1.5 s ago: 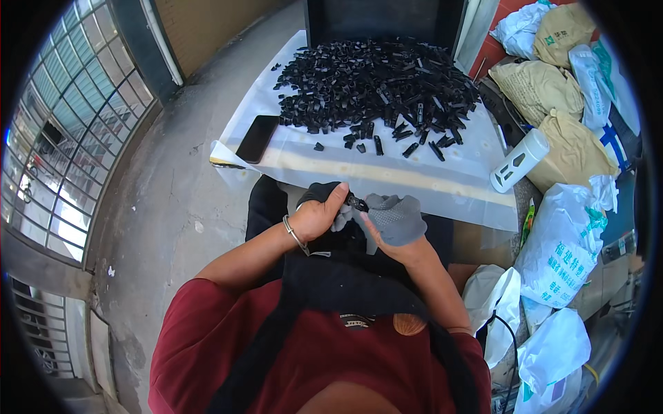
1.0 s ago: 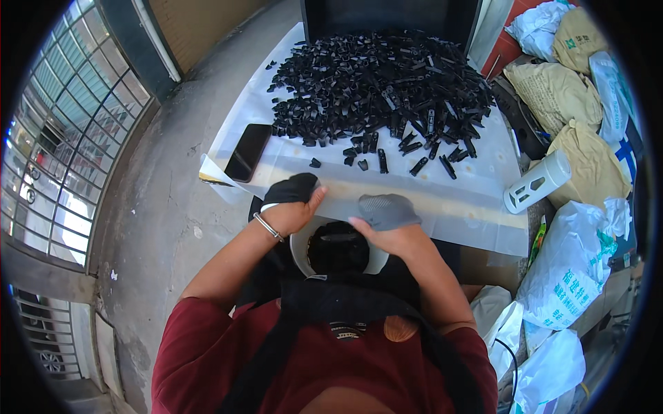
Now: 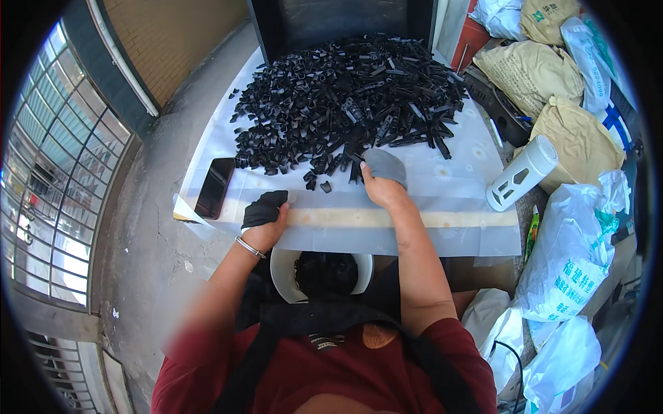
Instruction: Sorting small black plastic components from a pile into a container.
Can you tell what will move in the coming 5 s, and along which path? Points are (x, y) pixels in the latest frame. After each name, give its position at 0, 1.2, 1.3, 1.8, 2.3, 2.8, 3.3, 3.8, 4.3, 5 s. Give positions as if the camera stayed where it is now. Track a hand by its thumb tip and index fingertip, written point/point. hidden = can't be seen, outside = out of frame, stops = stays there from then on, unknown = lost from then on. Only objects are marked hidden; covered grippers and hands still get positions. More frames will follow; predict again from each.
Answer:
long black plastic clip: hidden (328, 230) (328, 232) (328, 233) (341, 218) (330, 230) hidden hidden hidden hidden
long black plastic clip: hidden (360, 193) (360, 193) (360, 193) (360, 193) (360, 193) (360, 189) (368, 198) (333, 224) (332, 224)
small black plastic cap: (325, 186) (325, 186) (325, 186) (325, 186) (325, 186) (325, 186) (326, 197) (327, 209) (328, 221) (327, 219)
left hand: (286, 204)/(283, 197) (314, 213)/(323, 224) (316, 212)/(325, 223) (318, 220)/(331, 226) (312, 211)/(318, 227) (322, 216)/(323, 228) (330, 194)/(326, 182) (319, 195)/(314, 180) (333, 220)/(335, 215) (322, 207)/(326, 222)
right hand: (365, 163)/(368, 158) (325, 240)/(329, 225) (325, 240)/(329, 227) (330, 241)/(332, 228) (339, 233)/(342, 220) (333, 241)/(333, 232) (357, 202)/(363, 192) (380, 204)/(383, 199) (339, 232)/(339, 215) (343, 233)/(345, 224)

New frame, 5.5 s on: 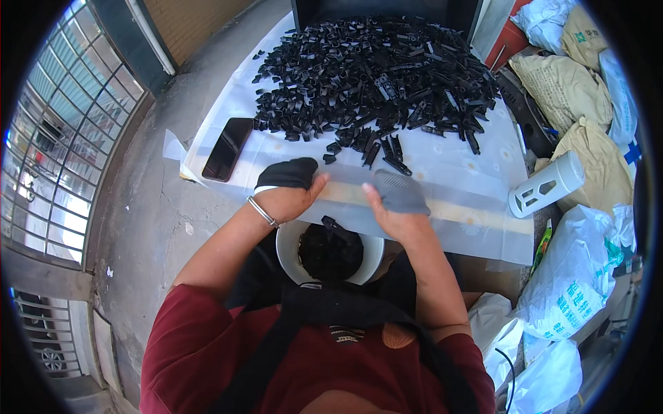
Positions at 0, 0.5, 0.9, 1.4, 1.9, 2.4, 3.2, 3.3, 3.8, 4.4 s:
long black plastic clip: (398, 166) (385, 172) (358, 196) (357, 194) (341, 205) hidden hidden hidden hidden hidden
long black plastic clip: hidden hidden hidden hidden hidden hidden (398, 157) (391, 166) (348, 213) (361, 191)
small black plastic cap: (329, 158) (327, 161) (351, 194) (348, 189) hidden hidden hidden hidden hidden hidden
left hand: (325, 176)/(312, 178) (327, 163)/(327, 153) (353, 191)/(352, 199) (343, 174)/(344, 193) (338, 193)/(334, 205) (339, 158)/(343, 149) (317, 152)/(319, 144) (318, 152)/(318, 144) (345, 215)/(341, 213) (341, 181)/(343, 196)
right hand: (366, 189)/(375, 188) (380, 186)/(385, 173) (356, 207)/(360, 193) (365, 207)/(370, 196) (339, 222)/(342, 215) (367, 171)/(372, 162) (397, 171)/(404, 166) (384, 178)/(389, 170) (356, 224)/(351, 207) (361, 208)/(366, 193)

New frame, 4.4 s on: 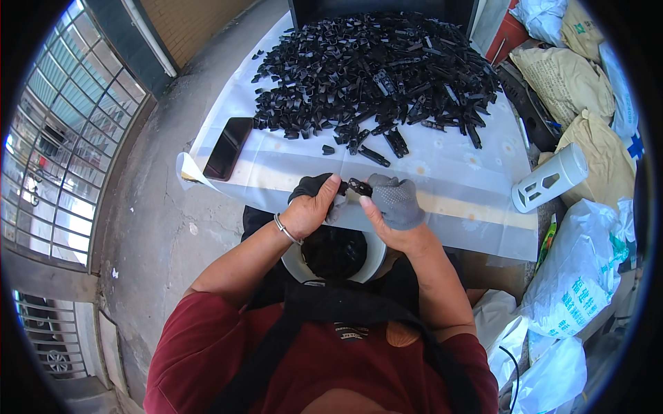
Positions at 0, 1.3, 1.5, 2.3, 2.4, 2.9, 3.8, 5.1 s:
long black plastic clip: (374, 156) (373, 170) (357, 182) (347, 199) (355, 196) (347, 192) hidden hidden
small black plastic cap: (328, 150) (333, 168) hidden hidden hidden (337, 188) hidden hidden
left hand: (338, 177)/(341, 193) (328, 164)/(329, 161) (339, 182)/(341, 186) (344, 171)/(357, 179) (346, 178)/(352, 193) (334, 175)/(334, 195) (330, 127)/(333, 120) (342, 173)/(344, 177)
right hand: (358, 205)/(363, 189) (371, 184)/(374, 170) (356, 195)/(359, 179) (359, 204)/(359, 194) (360, 204)/(361, 193) (358, 201)/(363, 192) (365, 149)/(357, 137) (342, 190)/(348, 179)

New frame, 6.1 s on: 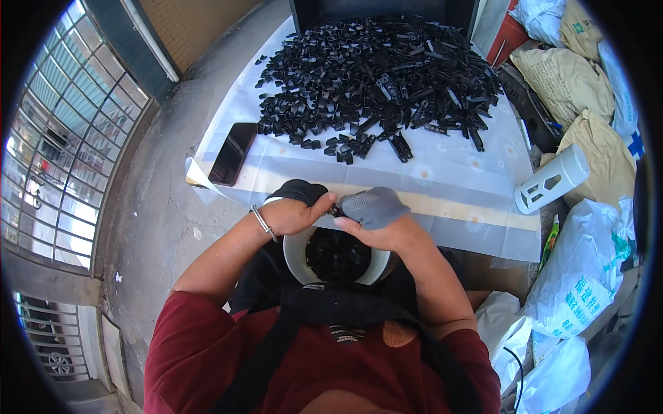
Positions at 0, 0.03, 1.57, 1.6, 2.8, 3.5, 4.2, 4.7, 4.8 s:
long black plastic clip: hidden hidden hidden hidden (354, 192) (360, 190) (355, 187) (368, 174) (352, 187)
left hand: (332, 192)/(320, 200) (331, 193)/(316, 197) (326, 178)/(344, 151) (325, 180)/(341, 152) (338, 191)/(333, 186) (343, 178)/(353, 197) (348, 177)/(346, 190) (315, 140)/(321, 166) (313, 141)/(320, 165)
right hand: (351, 208)/(352, 199) (357, 204)/(357, 195) (344, 190)/(348, 180) (342, 192)/(346, 182) (366, 200)/(366, 188) (360, 198)/(357, 182) (358, 202)/(362, 198) (373, 182)/(377, 184) (360, 197)/(366, 192)

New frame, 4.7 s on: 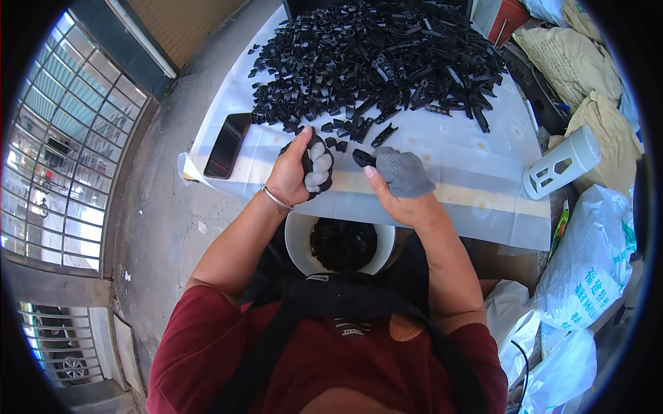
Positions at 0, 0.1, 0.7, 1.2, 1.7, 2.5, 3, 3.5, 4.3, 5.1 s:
long black plastic clip: (365, 159) (348, 175) hidden hidden hidden hidden hidden hidden hidden hidden
long black plastic clip: (384, 136) (384, 136) (379, 138) (409, 125) hidden hidden hidden hidden hidden hidden
long black plastic clip: hidden hidden hidden hidden hidden (410, 96) (352, 182) (351, 179) hidden hidden
left hand: (307, 127)/(315, 154) (305, 127)/(313, 152) (326, 144)/(328, 137) (324, 151)/(323, 136) (322, 160)/(320, 148) (322, 149)/(317, 140) (348, 176)/(349, 176) (332, 162)/(338, 185) (327, 167)/(319, 160) (324, 159)/(322, 152)
right hand: (369, 168)/(375, 170) (357, 184)/(363, 179) (392, 147)/(387, 132) (410, 132)/(415, 128) (397, 56)/(404, 53) (405, 102)/(412, 93) (353, 193)/(352, 175) (362, 189)/(366, 178) (374, 161)/(371, 153) (385, 152)/(381, 146)

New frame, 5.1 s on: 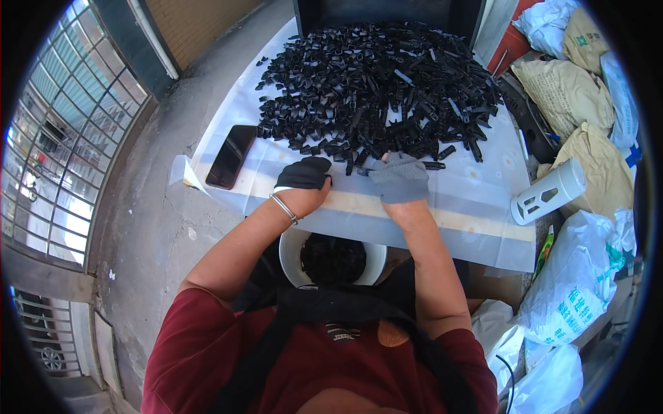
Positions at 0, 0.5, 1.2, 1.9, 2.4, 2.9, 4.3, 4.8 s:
long black plastic clip: (365, 172) (351, 186) (347, 195) (329, 218) hidden hidden hidden hidden
long black plastic clip: hidden hidden hidden hidden (359, 175) (343, 192) (357, 200) (355, 196)
left hand: (326, 178)/(324, 171) (337, 186)/(339, 194) (331, 177)/(334, 198) (324, 185)/(316, 183) (332, 167)/(334, 156) (310, 168)/(315, 153) (347, 187)/(358, 199) (340, 178)/(348, 197)
right hand: (385, 176)/(381, 170) (357, 196)/(360, 183) (355, 204)/(361, 198) (339, 209)/(342, 196) (366, 186)/(368, 177) (352, 203)/(356, 195) (359, 210)/(361, 197) (363, 211)/(369, 204)

